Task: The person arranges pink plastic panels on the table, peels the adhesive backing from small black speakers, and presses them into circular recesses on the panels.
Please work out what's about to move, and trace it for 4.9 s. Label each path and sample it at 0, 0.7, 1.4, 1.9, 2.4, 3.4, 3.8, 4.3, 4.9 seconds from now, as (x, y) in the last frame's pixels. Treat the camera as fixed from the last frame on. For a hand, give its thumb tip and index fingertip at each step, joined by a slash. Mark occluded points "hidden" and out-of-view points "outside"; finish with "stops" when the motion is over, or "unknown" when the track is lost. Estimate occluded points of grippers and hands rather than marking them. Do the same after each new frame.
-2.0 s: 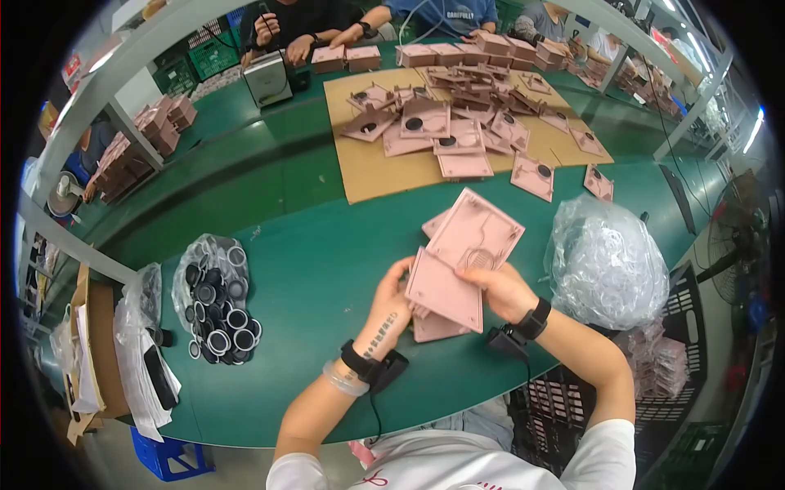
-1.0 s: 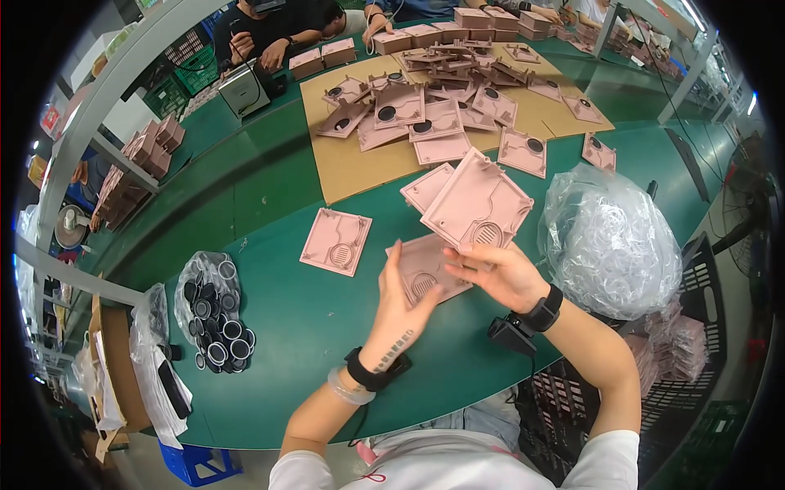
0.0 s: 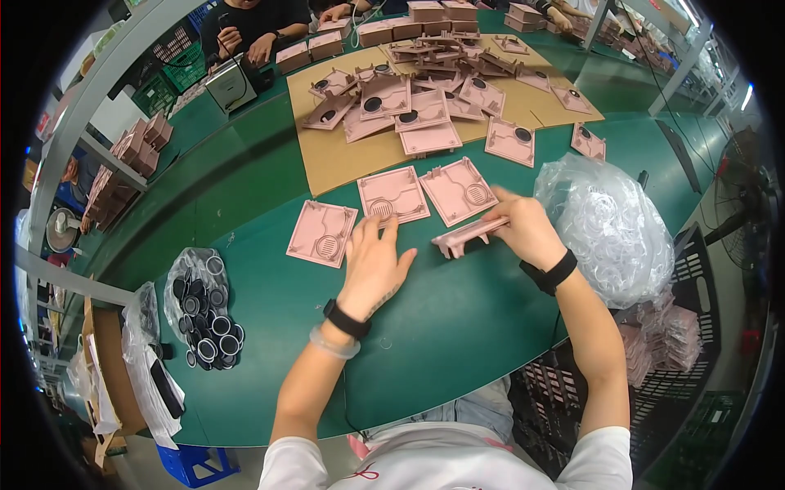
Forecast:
pink plastic panel: (321, 233) (321, 233) (321, 233) (312, 235) (336, 223) stops
pink plastic panel: (470, 235) (375, 304) (266, 264) (261, 260) (284, 249) stops
left hand: (412, 256)/(394, 215) (385, 338)/(367, 284) (294, 271)/(270, 250) (307, 246)/(259, 239) (332, 235)/(293, 223) (466, 380)/(470, 336) (458, 380)/(456, 325) (481, 382)/(480, 333) (480, 382)/(482, 334)
right hand: (502, 221)/(493, 208) (406, 317)/(390, 304) (473, 221)/(481, 189) (478, 221)/(477, 191) (478, 212)/(469, 190) (741, 293)/(746, 290) (578, 321)/(601, 293) (586, 321)/(599, 304) (598, 320)/(602, 319)

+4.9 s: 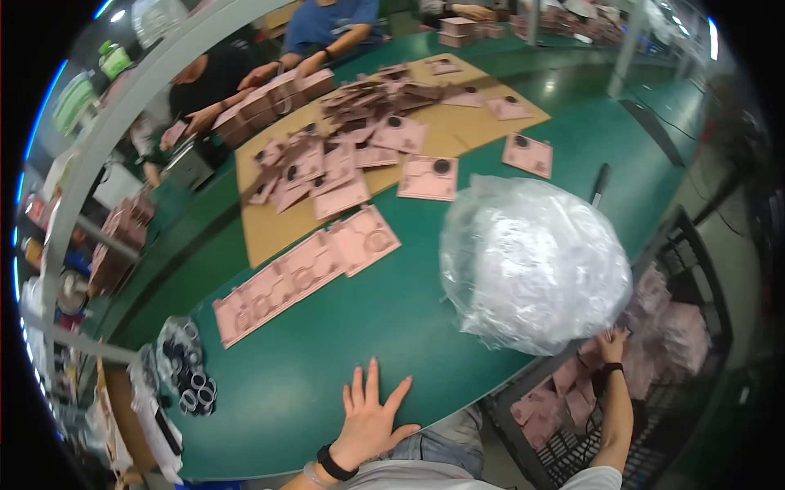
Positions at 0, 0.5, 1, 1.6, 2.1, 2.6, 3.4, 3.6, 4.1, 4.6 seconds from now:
pink plastic panel: hidden hidden (337, 354) (335, 352) (307, 365) (307, 360) (264, 374) stops
pink plastic panel: hidden hidden (356, 381) (348, 376) (354, 339) (360, 341) (299, 346) stops
pink plastic panel: hidden (721, 320) (370, 223) (341, 315) (353, 291) (424, 288) (354, 321) (354, 318) (373, 302) (361, 312)
pink plastic panel: hidden (710, 333) (351, 286) (319, 309) (327, 283) (400, 269) (331, 319) (346, 341) (387, 308) (417, 284)
left hand: (419, 428)/(415, 382) (403, 424)/(395, 387) (280, 368)/(316, 336) (314, 360)/(337, 348) (295, 378)/(296, 363) (317, 393)/(291, 361) (359, 394)/(325, 351) (391, 395)/(361, 347) (398, 368)/(376, 330) (367, 373)/(346, 340)
right hand: (598, 335)/(604, 334) (713, 366)/(721, 341) (387, 370)/(365, 346) (374, 375)/(352, 352) (374, 340)/(354, 317) (436, 272)/(422, 255) (381, 350)/(356, 329) (377, 351)/(355, 324) (428, 270)/(403, 231) (421, 305)/(420, 281)

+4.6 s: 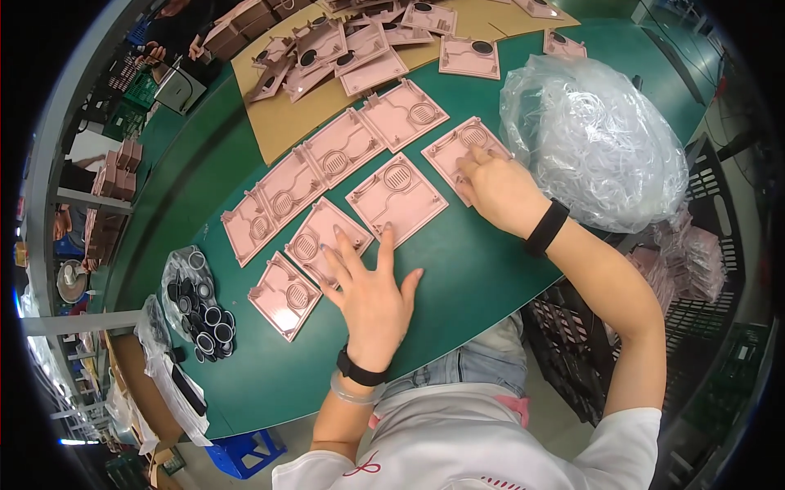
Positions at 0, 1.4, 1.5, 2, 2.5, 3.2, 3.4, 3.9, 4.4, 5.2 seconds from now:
pink plastic panel: (285, 295) (285, 295) (284, 291) (283, 269) (274, 270) stops
pink plastic panel: (328, 243) (316, 230) stops
pink plastic panel: (396, 201) (386, 186) (386, 186) (387, 189) (377, 196) stops
pink plastic panel: (469, 159) (445, 150) (446, 149) (450, 149) (441, 156) stops
pink plastic panel: hidden hidden hidden hidden hidden hidden hidden hidden (653, 273) (408, 278)
pink plastic panel: hidden hidden hidden hidden hidden hidden hidden hidden (674, 246) (514, 233)
left hand: (412, 272)/(386, 232) (371, 286)/(327, 251) (355, 310)/(309, 284) (323, 307)/(295, 281) (309, 304)/(277, 275) (416, 333)/(406, 276) (417, 336)/(406, 274) (426, 338)/(413, 277) (444, 337)/(432, 273) (383, 314)/(388, 288)
right hand: (467, 188)/(462, 161) (431, 200)/(430, 156) (432, 200)/(430, 155) (429, 210)/(425, 167) (393, 220)/(384, 171) (689, 234)/(692, 222) (609, 274)/(613, 245) (577, 275)/(585, 254) (656, 269)/(658, 257) (505, 226)/(497, 173)

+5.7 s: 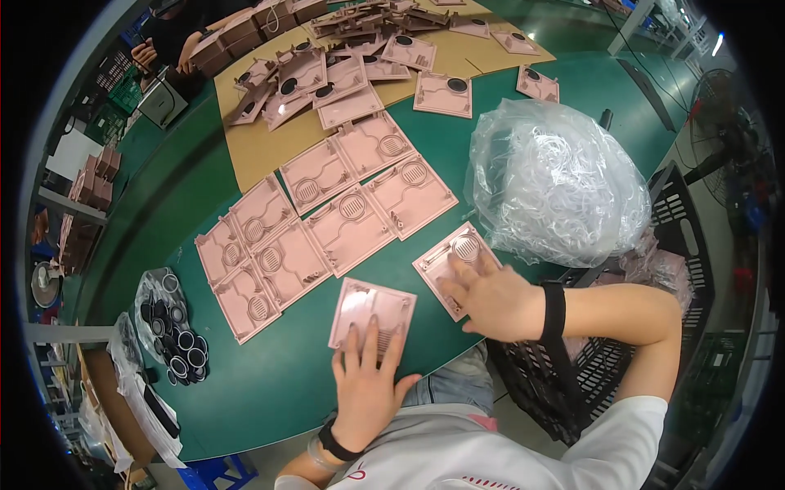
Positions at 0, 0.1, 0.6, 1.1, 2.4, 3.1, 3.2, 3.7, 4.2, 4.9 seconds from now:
pink plastic panel: (373, 318) (383, 311) (386, 280) (389, 289) (369, 293) stops
pink plastic panel: (457, 269) (454, 259) (452, 245) (450, 255) stops
pink plastic panel: hidden hidden hidden hidden (674, 279) (303, 357) (303, 363) (324, 415) (274, 377) (279, 376)
pink plastic panel: hidden hidden hidden hidden (665, 270) (299, 308) (294, 316) (296, 380) (317, 352) (307, 316)
pink plastic panel: hidden hidden hidden hidden (686, 275) (333, 391) (327, 387) (298, 405) (340, 380) (334, 351)
left hand: (404, 373)/(397, 335) (410, 368)/(405, 329) (402, 340)/(402, 305) (378, 353)/(376, 329) unknown
right hand: (468, 320)/(444, 275) (467, 313)/(445, 267) (450, 298)/(431, 261) (569, 304)/(560, 305) (677, 295)/(667, 260) (345, 375)/(312, 320) (337, 378)/(308, 327) (338, 407)/(297, 379) (343, 373)/(321, 335) (332, 332)/(319, 300)

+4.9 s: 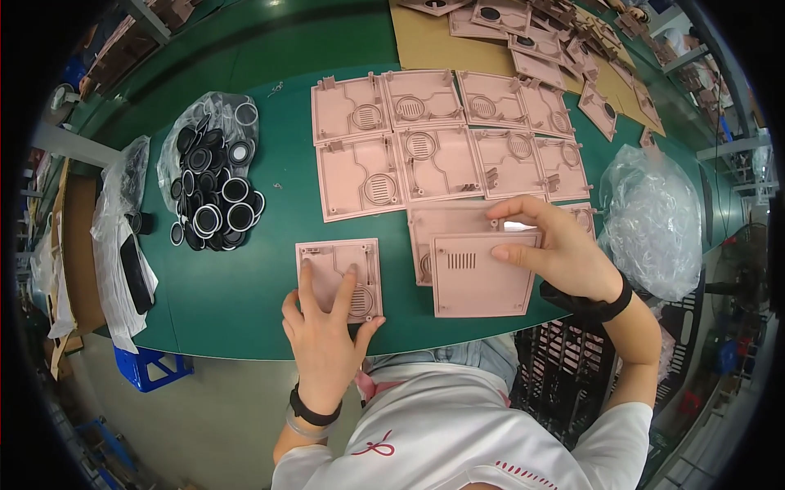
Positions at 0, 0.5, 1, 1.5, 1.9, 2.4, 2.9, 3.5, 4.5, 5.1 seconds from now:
pink plastic panel: (580, 220) (580, 220) (580, 220) (580, 220) (566, 240) (565, 240) (551, 241) stops
pink plastic panel: (340, 281) (342, 272) (350, 265) (362, 259) (356, 268) (350, 264) (344, 257) (340, 250) stops
pink plastic panel: (448, 225) (439, 256) (448, 240) stops
pink plastic panel: (483, 274) (535, 231) (705, 331) hidden hidden hidden hidden hidden hidden hidden
handful of small black speakers: hidden hidden hidden hidden hidden hidden hidden (195, 207) (185, 229) (167, 238)
left hand: (373, 321)/(354, 276) (400, 330)/(394, 283) (418, 327)/(422, 288) (413, 320)/(410, 258) (369, 260)/(382, 156) (340, 257)/(376, 157) (338, 243)/(374, 158) (237, 206)/(196, 179) (182, 220)/(171, 213) (163, 227)/(161, 219)
right hand: (498, 253)/(490, 215) (573, 223)/(564, 203) (726, 352)/(730, 331) (650, 320)/(664, 282) (577, 225)/(548, 137) (577, 226)/(543, 140) (564, 227)/(545, 145) (573, 225)/(569, 161) (566, 233)/(566, 187) unknown

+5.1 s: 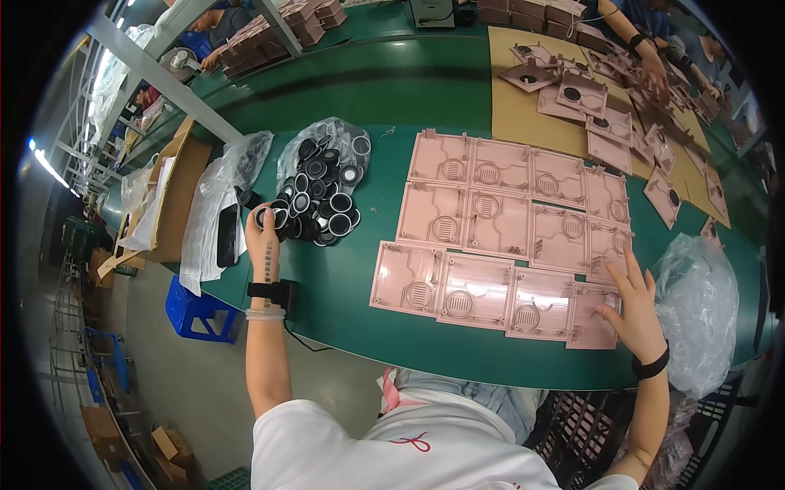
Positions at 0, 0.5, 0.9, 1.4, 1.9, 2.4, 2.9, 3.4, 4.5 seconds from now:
handful of small black speakers: (270, 218) (448, 260) (542, 302) (541, 301) (531, 290) (539, 281) (523, 322) (521, 309) (514, 298)
left hand: (269, 208)/(269, 202) (428, 241)/(448, 229) (542, 281)/(549, 262) (533, 250)/(552, 267) (515, 249)/(542, 264) (525, 268)/(545, 274) (509, 273)/(534, 280) (507, 262)/(534, 277) (493, 244)/(519, 249)

